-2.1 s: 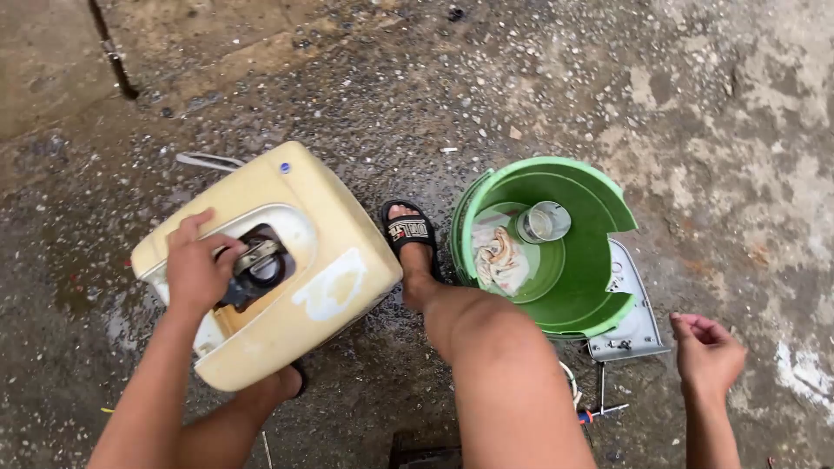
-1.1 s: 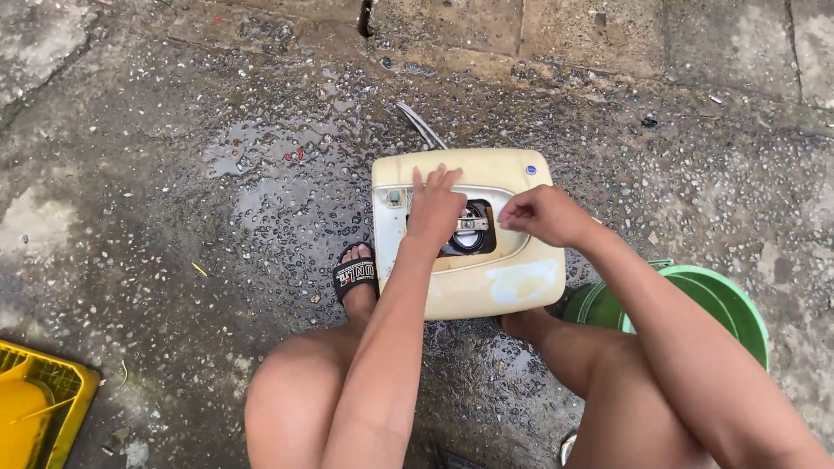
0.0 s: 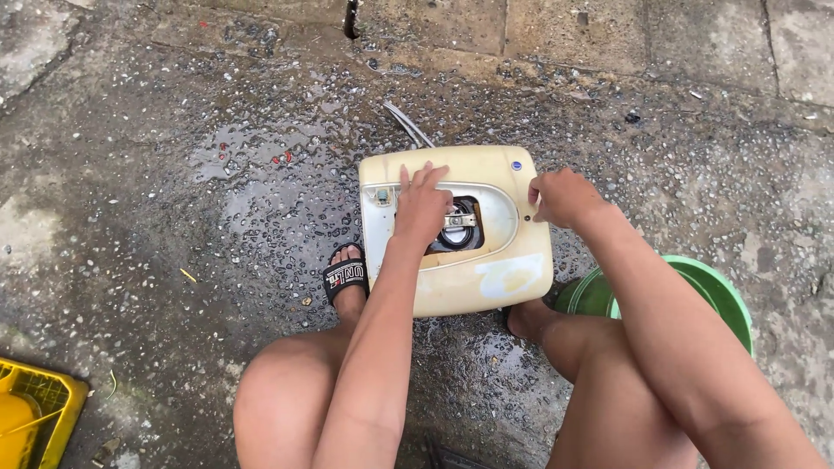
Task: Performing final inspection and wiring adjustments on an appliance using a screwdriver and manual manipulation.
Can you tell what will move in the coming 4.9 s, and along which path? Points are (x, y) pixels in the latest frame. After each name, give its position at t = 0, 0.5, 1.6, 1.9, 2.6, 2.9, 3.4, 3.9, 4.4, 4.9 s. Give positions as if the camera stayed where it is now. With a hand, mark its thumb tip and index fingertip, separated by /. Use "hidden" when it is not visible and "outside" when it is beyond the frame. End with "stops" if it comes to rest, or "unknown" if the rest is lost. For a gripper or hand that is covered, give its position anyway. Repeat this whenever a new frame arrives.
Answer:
left hand: (449, 211)/(449, 206) (446, 212)/(444, 208) (440, 214)/(444, 206) stops
right hand: (540, 216)/(536, 206) (488, 229)/(485, 222) (459, 225)/(456, 223) (461, 218)/(459, 221) (460, 215)/(458, 222) (459, 214)/(459, 222) (453, 213)/(460, 220) (455, 216)/(455, 217) stops

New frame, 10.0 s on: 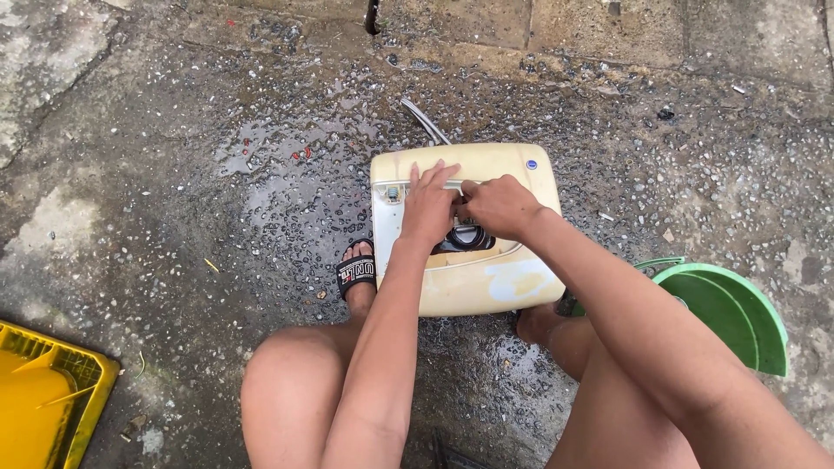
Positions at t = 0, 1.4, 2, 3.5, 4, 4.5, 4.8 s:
small metal wrench: hidden hidden hidden (619, 438) (611, 417) outside outside
left hand: (455, 206)/(460, 206) (456, 206)/(460, 205) (454, 206)/(459, 202) (430, 236)/(422, 207) (409, 273)/(413, 228) (392, 257)/(400, 216) (402, 239)/(410, 198)
right hand: (475, 208)/(479, 213) (478, 207)/(476, 216) (476, 210)/(467, 218) outside (600, 430)/(608, 423) outside outside

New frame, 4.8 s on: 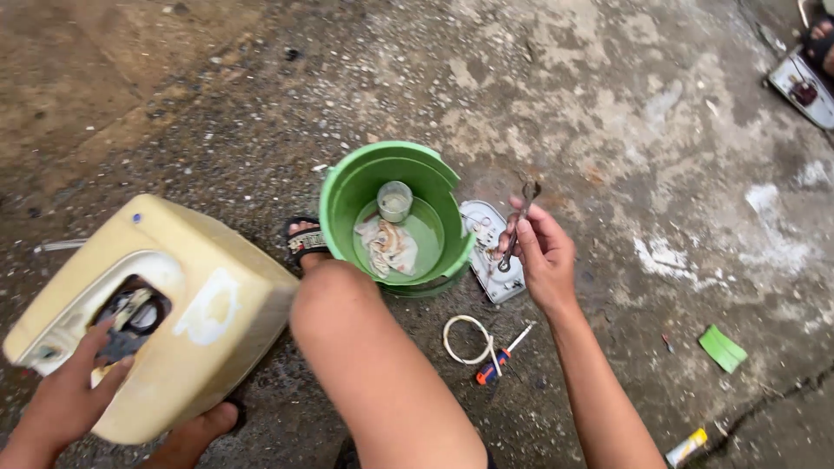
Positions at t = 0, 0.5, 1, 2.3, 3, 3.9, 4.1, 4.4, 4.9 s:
small metal wrench: (517, 227) (103, 275) (137, 291) (127, 295) hidden (136, 295) stops
left hand: (124, 368)/(105, 327) (83, 309)/(79, 278) (101, 319)/(102, 293) (77, 322)/(79, 291) (88, 316)/(87, 288) (90, 317)/(92, 290) stops
right hand: (520, 225)/(513, 201) (142, 251)/(147, 250) (156, 275)/(170, 268) (154, 279)/(168, 270) (153, 278)/(162, 270) (158, 279)/(173, 269) (156, 278)/(166, 263) (157, 282)/(165, 267) (155, 280)/(166, 275)

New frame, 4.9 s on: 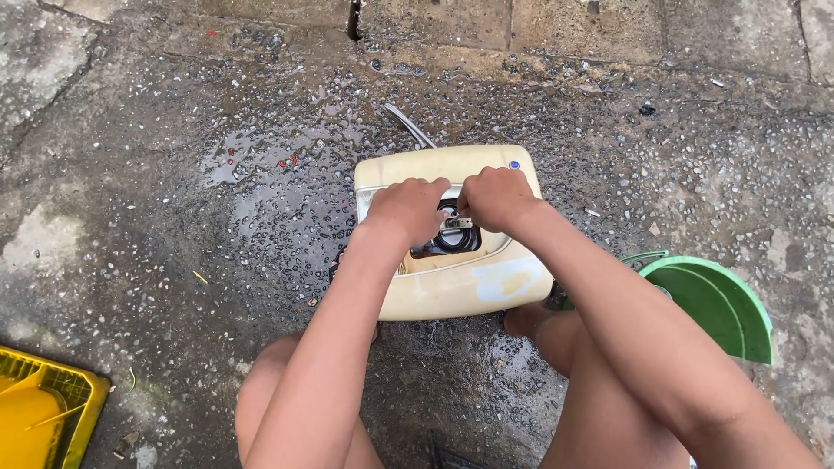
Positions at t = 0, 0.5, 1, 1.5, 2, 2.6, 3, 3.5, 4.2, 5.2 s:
left hand: (437, 214)/(440, 189) (436, 215)/(440, 187) (437, 214)/(441, 187) (437, 215)/(441, 189) (435, 214)/(438, 189) (429, 235)/(430, 212) (439, 229)/(432, 216) stops

